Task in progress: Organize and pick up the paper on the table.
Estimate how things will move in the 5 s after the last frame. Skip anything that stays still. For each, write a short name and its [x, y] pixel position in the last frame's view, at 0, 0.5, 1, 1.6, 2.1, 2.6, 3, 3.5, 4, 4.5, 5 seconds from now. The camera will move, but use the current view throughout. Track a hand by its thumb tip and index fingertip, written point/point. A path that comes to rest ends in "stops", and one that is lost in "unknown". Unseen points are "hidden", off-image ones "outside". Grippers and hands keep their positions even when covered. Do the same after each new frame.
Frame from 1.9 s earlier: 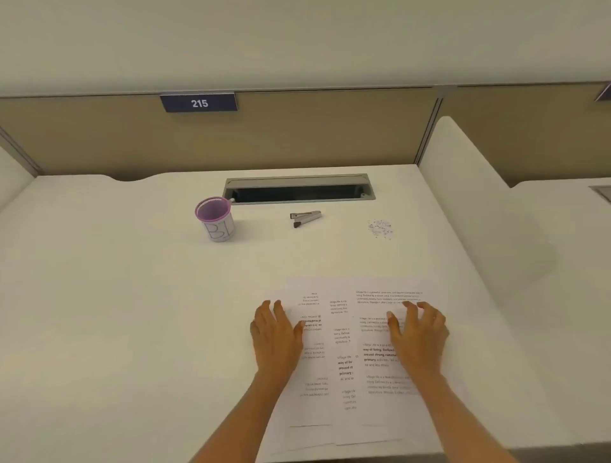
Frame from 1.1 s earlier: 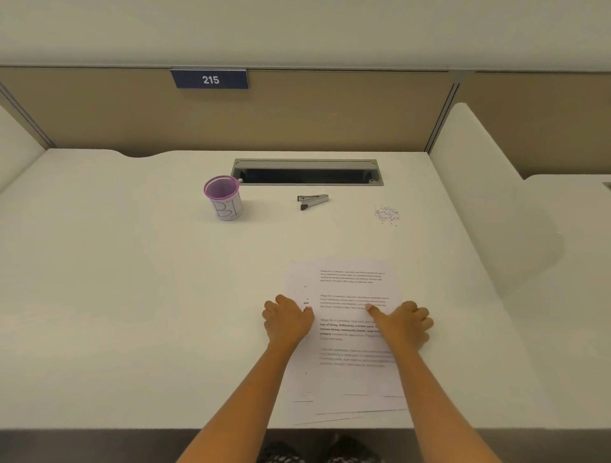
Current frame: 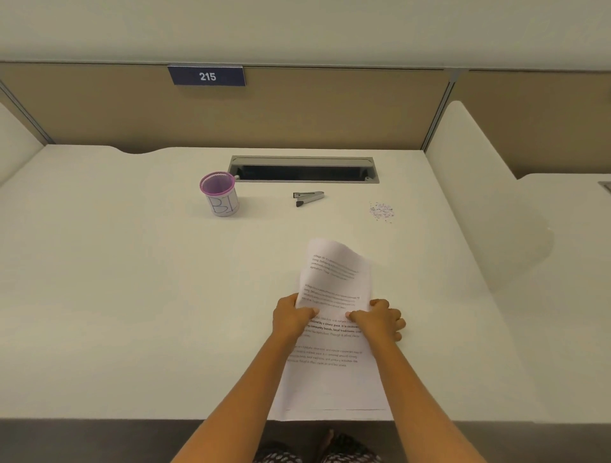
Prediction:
stack of printed paper sheets: [332, 327] [341, 243] [330, 254] [304, 204] [323, 217] [330, 231] [331, 274] [330, 236] [334, 214] [334, 223] [337, 250]
left hand: [316, 310]/[315, 302] [311, 244]/[304, 226] [289, 252]/[291, 231] [268, 230]/[270, 216] [267, 245]/[263, 231] [257, 230]/[259, 213] [267, 274]/[270, 260] [267, 258]/[273, 247] [296, 272]/[300, 264] [285, 220]/[290, 208] [289, 257]/[298, 241]
right hand: [348, 312]/[375, 304] [379, 258]/[377, 246] [369, 259]/[366, 242] [384, 259]/[383, 246] [372, 254]/[370, 238] [386, 259]/[379, 248] [377, 286]/[376, 272] [395, 249]/[394, 233] [346, 237]/[350, 224] [361, 238]/[355, 228] [359, 266]/[358, 252]

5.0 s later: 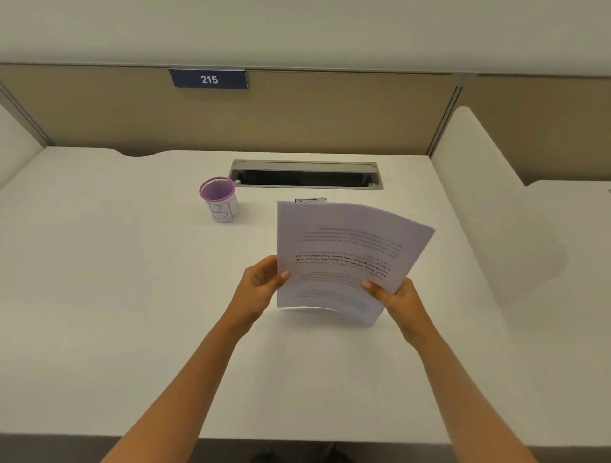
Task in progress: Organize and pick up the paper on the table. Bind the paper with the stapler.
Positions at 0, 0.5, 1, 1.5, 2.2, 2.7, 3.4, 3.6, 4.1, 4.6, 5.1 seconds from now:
stack of printed paper sheets: [340, 263] [319, 225] [326, 221] [338, 251] [338, 270] [323, 306] [288, 320] [268, 299] [212, 259] [225, 261] [232, 267]
left hand: [290, 269]/[299, 253] [271, 248]/[278, 233] [281, 267]/[281, 253] [248, 242]/[259, 232] [264, 288]/[273, 278] [246, 316]/[243, 301] [270, 263]/[281, 266] [251, 246]/[261, 250] [216, 218]/[227, 221] [229, 219]/[237, 225] [250, 220]/[251, 230]
right hand: [363, 280]/[362, 266] [388, 264]/[381, 247] [369, 261]/[365, 248] [400, 268]/[390, 259] [400, 276]/[392, 266] [382, 286]/[373, 280] [329, 277]/[322, 277] [305, 265]/[301, 265] [303, 210]/[302, 192] [300, 207]/[301, 199] [285, 203]/[284, 199]

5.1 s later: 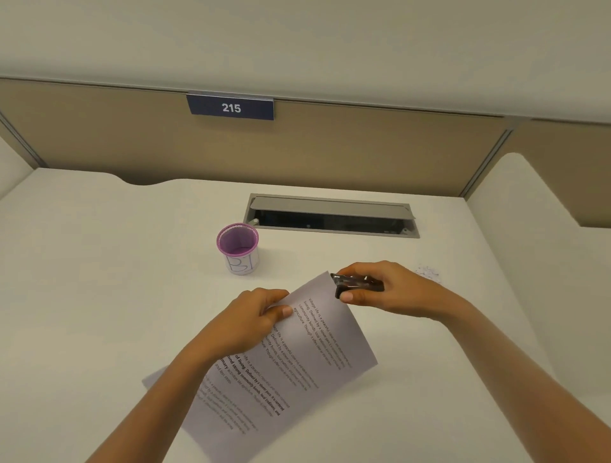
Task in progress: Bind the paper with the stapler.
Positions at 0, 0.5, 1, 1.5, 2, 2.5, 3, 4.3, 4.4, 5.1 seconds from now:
stack of printed paper sheets: [267, 372] [289, 397] [301, 432] [292, 438] [288, 443] [312, 442] [319, 444] outside outside outside
small metal stapler: [358, 284] [390, 313] [418, 338] [406, 347] [414, 342] [441, 342] [442, 326] [447, 329] [447, 327] [485, 347]
left hand: [291, 306]/[289, 314] [321, 332]/[318, 344] [339, 353]/[338, 356] [331, 363]/[330, 362] [319, 360]/[322, 357] [321, 360]/[330, 364] [325, 359]/[338, 356] [347, 392]/[357, 378] [347, 392]/[357, 377] [352, 370]/[379, 351]
right hand: [339, 293]/[331, 277] [369, 332]/[358, 306] [399, 357]/[377, 336] [388, 363]/[369, 339] [409, 337]/[383, 318] [439, 329]/[411, 314] [408, 325]/[406, 319] [404, 341]/[411, 359] [405, 342]/[410, 356] [432, 349]/[430, 354]

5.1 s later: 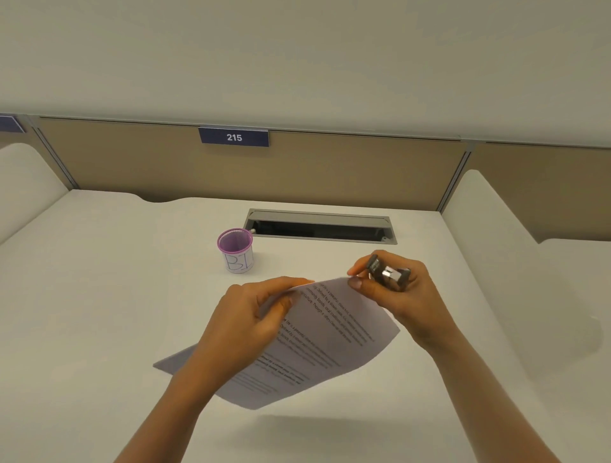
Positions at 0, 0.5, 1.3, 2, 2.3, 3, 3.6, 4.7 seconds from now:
stack of printed paper sheets: [286, 348] [296, 356] [304, 380] [304, 374] [306, 366] [316, 356] [321, 331] [320, 353]
small metal stapler: [389, 274] [381, 331] [374, 336] [364, 336] [396, 278] [368, 267] [368, 261] [385, 254]
left hand: [296, 289]/[316, 278] [291, 286]/[313, 276] [279, 302]/[311, 316] [308, 287]/[312, 308] [303, 285]/[307, 305] [312, 298]/[319, 311] [343, 283]/[353, 251] [309, 265]/[309, 267]
right hand: [351, 275]/[349, 277] [339, 330]/[347, 296] [342, 317]/[350, 297] [331, 320]/[335, 297] [373, 274]/[372, 256] [334, 275]/[351, 268] [349, 293]/[343, 258] [378, 248]/[355, 245]

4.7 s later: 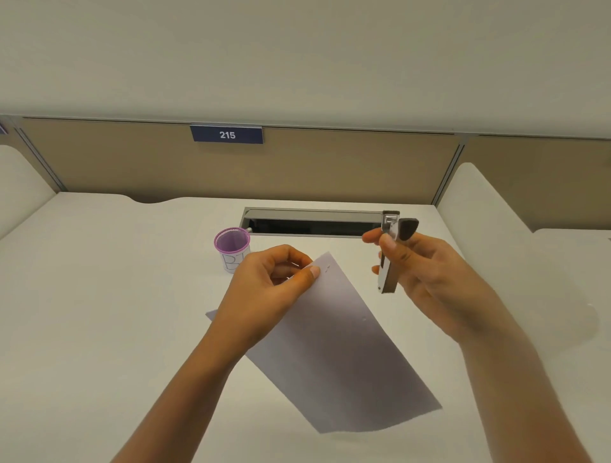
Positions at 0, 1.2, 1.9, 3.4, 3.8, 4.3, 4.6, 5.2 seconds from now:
stack of printed paper sheets: [329, 351] [325, 337] [330, 331] [305, 351] [312, 337] [301, 348] [317, 338] [306, 363]
small metal stapler: [392, 250] [368, 277] [368, 281] [365, 286] [370, 286] stops
left hand: [315, 263]/[314, 265] [317, 268]/[320, 259] [322, 268]/[320, 262] [320, 274]/[328, 258] [322, 272]/[325, 260] [319, 273]/[324, 257] [323, 271]/[327, 255] [330, 279]/[332, 262]
right hand: [387, 244]/[361, 241] [371, 269]/[369, 283] [370, 276]/[360, 277] [354, 296]/[350, 272] [357, 297]/[357, 269] [352, 301]/[351, 273] [351, 296]/[352, 272] [350, 293]/[345, 279]

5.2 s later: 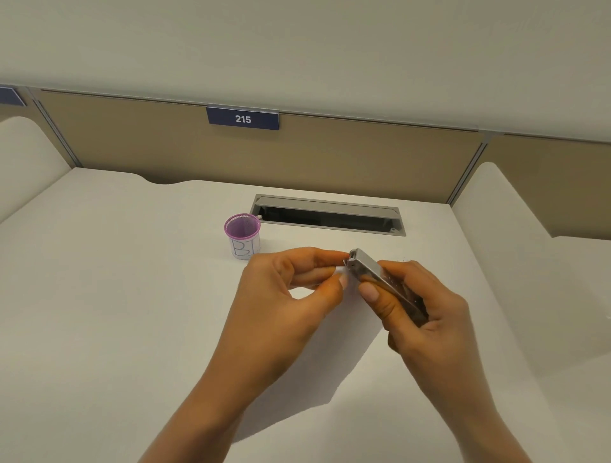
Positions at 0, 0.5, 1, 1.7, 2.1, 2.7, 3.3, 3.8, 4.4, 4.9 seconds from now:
stack of printed paper sheets: [317, 355] [308, 353] [325, 333] [332, 319] [326, 328] [322, 325] [293, 351] [334, 307] [329, 326] [344, 306]
small metal stapler: [388, 284] [395, 282] [406, 271] [407, 268] [400, 267] [391, 272] [392, 273] [410, 262] [416, 258] [403, 265]
left hand: [347, 271]/[349, 254] [336, 265]/[340, 244] [355, 246]/[358, 226] [362, 247]/[363, 219] [351, 248]/[357, 225] [347, 251]/[357, 241] [350, 263]/[364, 247] [347, 246]/[359, 231] [361, 243]/[369, 215] [372, 238]/[373, 211]
right hand: [367, 288]/[361, 273] [372, 289]/[372, 264] [380, 281]/[383, 251] [381, 280]/[384, 251] [382, 278]/[384, 251] [385, 279]/[380, 253] [379, 276]/[376, 252] [388, 276]/[394, 248] [386, 270]/[401, 249] [369, 268]/[387, 250]

